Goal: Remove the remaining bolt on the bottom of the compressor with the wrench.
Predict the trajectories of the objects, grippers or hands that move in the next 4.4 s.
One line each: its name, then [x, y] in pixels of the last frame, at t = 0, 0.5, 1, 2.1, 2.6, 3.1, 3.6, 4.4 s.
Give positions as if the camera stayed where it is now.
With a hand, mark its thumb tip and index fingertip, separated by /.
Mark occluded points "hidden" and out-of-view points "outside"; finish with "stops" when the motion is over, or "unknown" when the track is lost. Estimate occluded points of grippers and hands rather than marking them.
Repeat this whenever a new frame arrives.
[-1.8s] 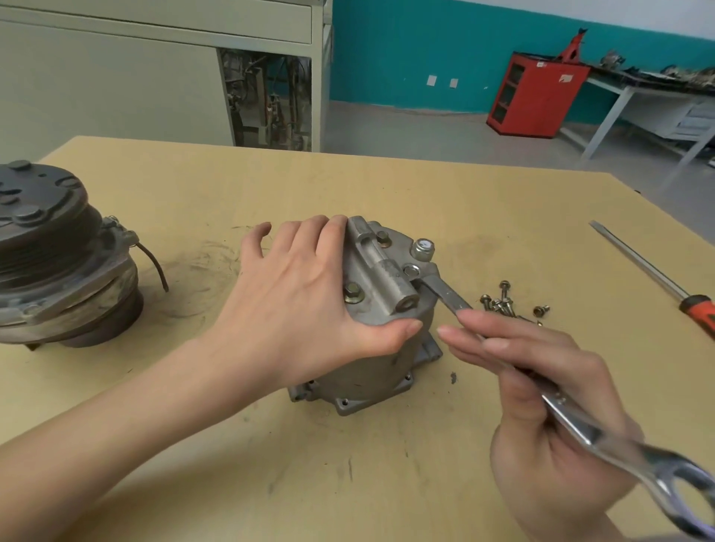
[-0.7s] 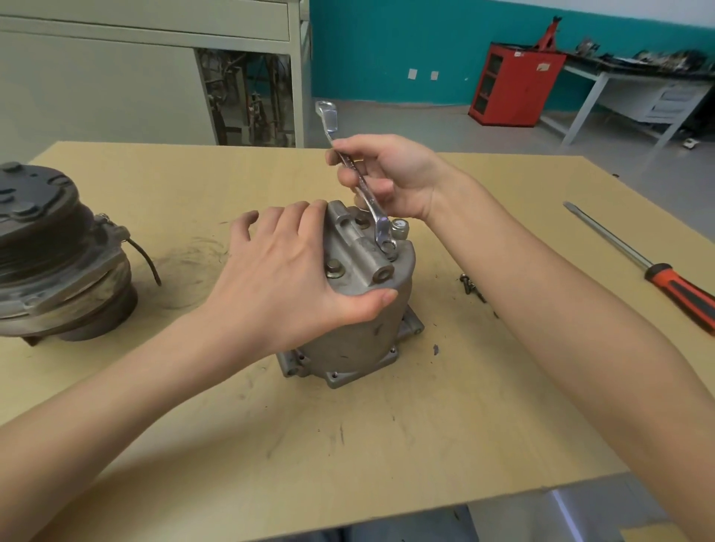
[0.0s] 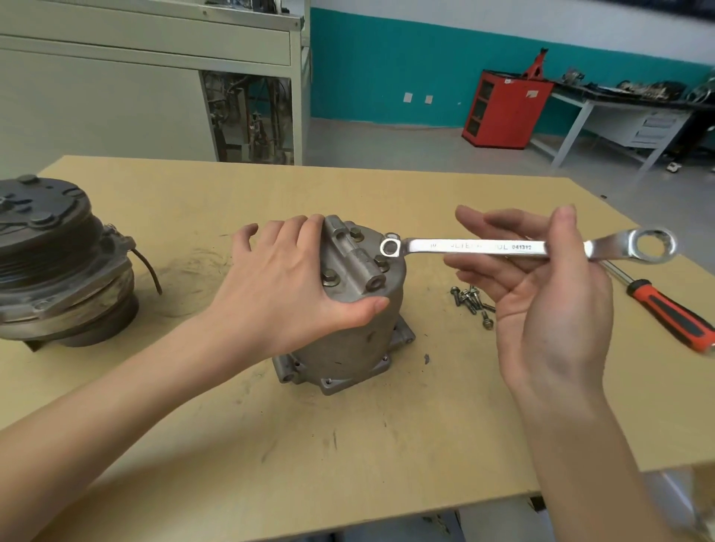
silver offset ring wrench: [520, 248] [496, 297] [372, 202] [497, 246] [491, 301] [332, 210] [341, 201] [494, 234]
right hand: [553, 209]/[486, 230] [486, 285]/[467, 286] [355, 180]/[347, 185] [529, 209]/[488, 247] [513, 279]/[486, 296] [288, 182]/[309, 215] [301, 158]/[315, 184] [485, 220]/[461, 225]

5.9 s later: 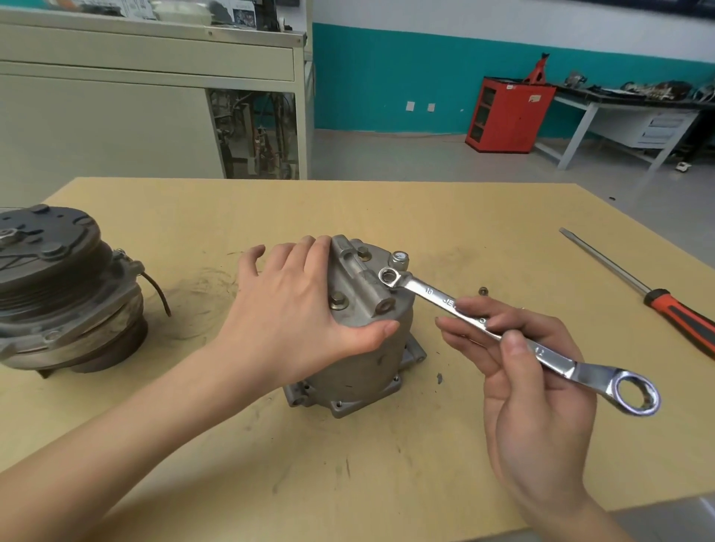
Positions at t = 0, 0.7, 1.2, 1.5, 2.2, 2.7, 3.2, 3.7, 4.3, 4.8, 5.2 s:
silver offset ring wrench: [503, 335] [395, 226] [347, 167] [445, 197] [514, 303] [507, 336] [486, 264] [333, 227] [490, 208] [509, 320] [413, 227]
right hand: [508, 329]/[488, 326] [373, 202]/[361, 208] [292, 142]/[303, 158] [437, 142]/[446, 153] [541, 292]/[511, 290] [532, 323]/[497, 313] [508, 253]/[495, 255] [276, 204]/[293, 224] [509, 191]/[487, 192] [506, 312]/[493, 308] [416, 207]/[406, 220]

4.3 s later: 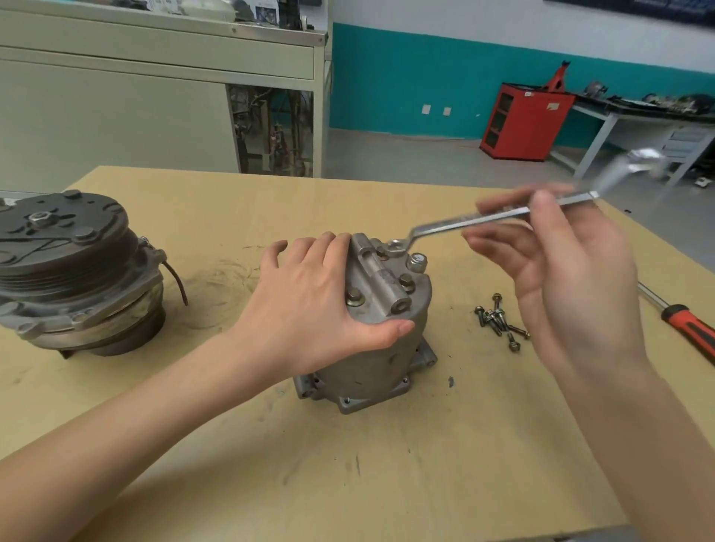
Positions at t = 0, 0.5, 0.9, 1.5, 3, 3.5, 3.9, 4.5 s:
silver offset ring wrench: [514, 212] [530, 324] [431, 229] [363, 213] [446, 235] [358, 195] [485, 202] [505, 352]
right hand: [534, 196]/[512, 196] [527, 316]/[515, 311] [435, 209]/[425, 221] [329, 186]/[336, 200] [447, 219]/[445, 221] [315, 178]/[317, 195] [496, 185]/[485, 192] [488, 334]/[468, 321]

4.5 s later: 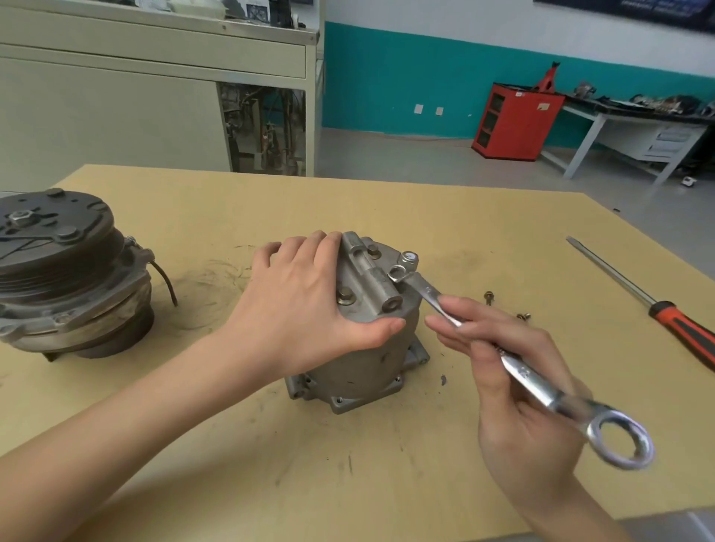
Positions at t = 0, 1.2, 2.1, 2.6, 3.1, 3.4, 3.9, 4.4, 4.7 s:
silver offset ring wrench: [497, 352] [399, 157] [507, 346] [392, 219] [400, 143] [539, 225] [534, 251] [439, 270] [516, 200]
hex flange bolt: [398, 274] [399, 278] [398, 276] [395, 274] [398, 278] [398, 278] [401, 275] [399, 276] [468, 234]
right hand: [480, 334]/[460, 321] [410, 113]/[414, 127] [492, 327]/[462, 315] [385, 204]/[381, 200] [402, 116]/[417, 112] [533, 210]/[515, 214] [556, 221]/[513, 245] [391, 276]/[389, 272] [463, 213]/[467, 223]

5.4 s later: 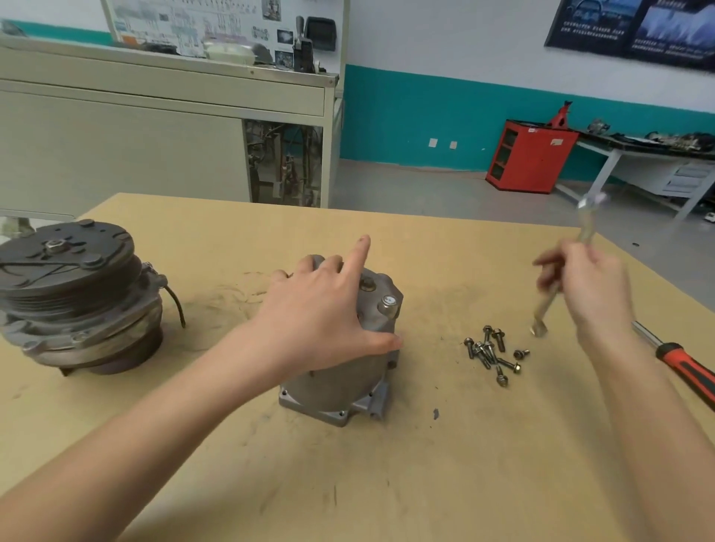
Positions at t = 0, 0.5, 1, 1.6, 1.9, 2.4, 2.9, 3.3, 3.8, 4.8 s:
silver offset ring wrench: [567, 268] [503, 287] [459, 327] [442, 327] [452, 279] [384, 235] [427, 215] [437, 321] [424, 343] [407, 215]
left hand: [405, 336]/[370, 227] [377, 345]/[377, 228] [377, 343]/[377, 234] [378, 341]/[377, 237] [380, 336]/[385, 232] [383, 338]/[359, 248] [382, 335]/[361, 252] stops
right hand: [556, 241]/[529, 260] [490, 259]/[464, 274] [437, 308]/[414, 299] [440, 320]/[419, 306] [451, 268]/[435, 274] [381, 204]/[382, 219] [447, 189]/[427, 204] [417, 303]/[396, 288] [406, 324]/[394, 310] [413, 191]/[406, 203]

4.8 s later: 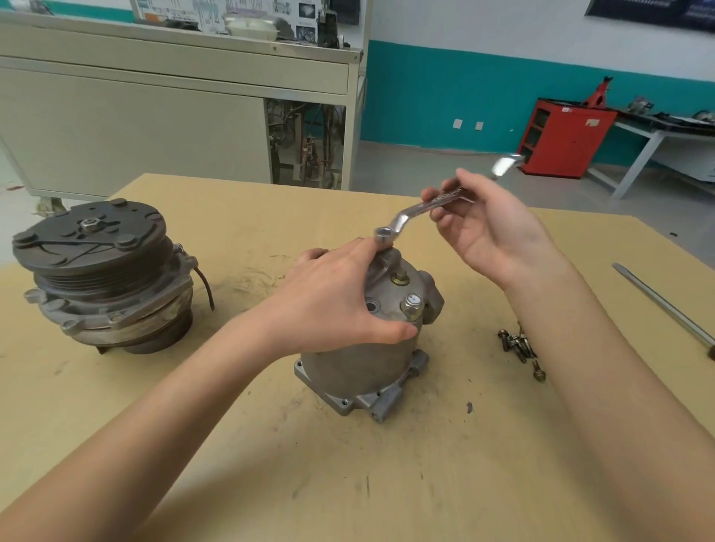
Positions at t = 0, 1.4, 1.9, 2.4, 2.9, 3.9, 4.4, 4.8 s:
silver offset ring wrench: [447, 199] [481, 257] [440, 193] [512, 282] [473, 339] [453, 198] [502, 311] [493, 261]
right hand: [454, 173]/[447, 186] [478, 249]/[471, 249] [437, 166]/[429, 172] [481, 258]/[471, 263] [444, 307]/[435, 302] [461, 173]/[451, 187] [469, 290]/[456, 286] [477, 255]/[472, 257]

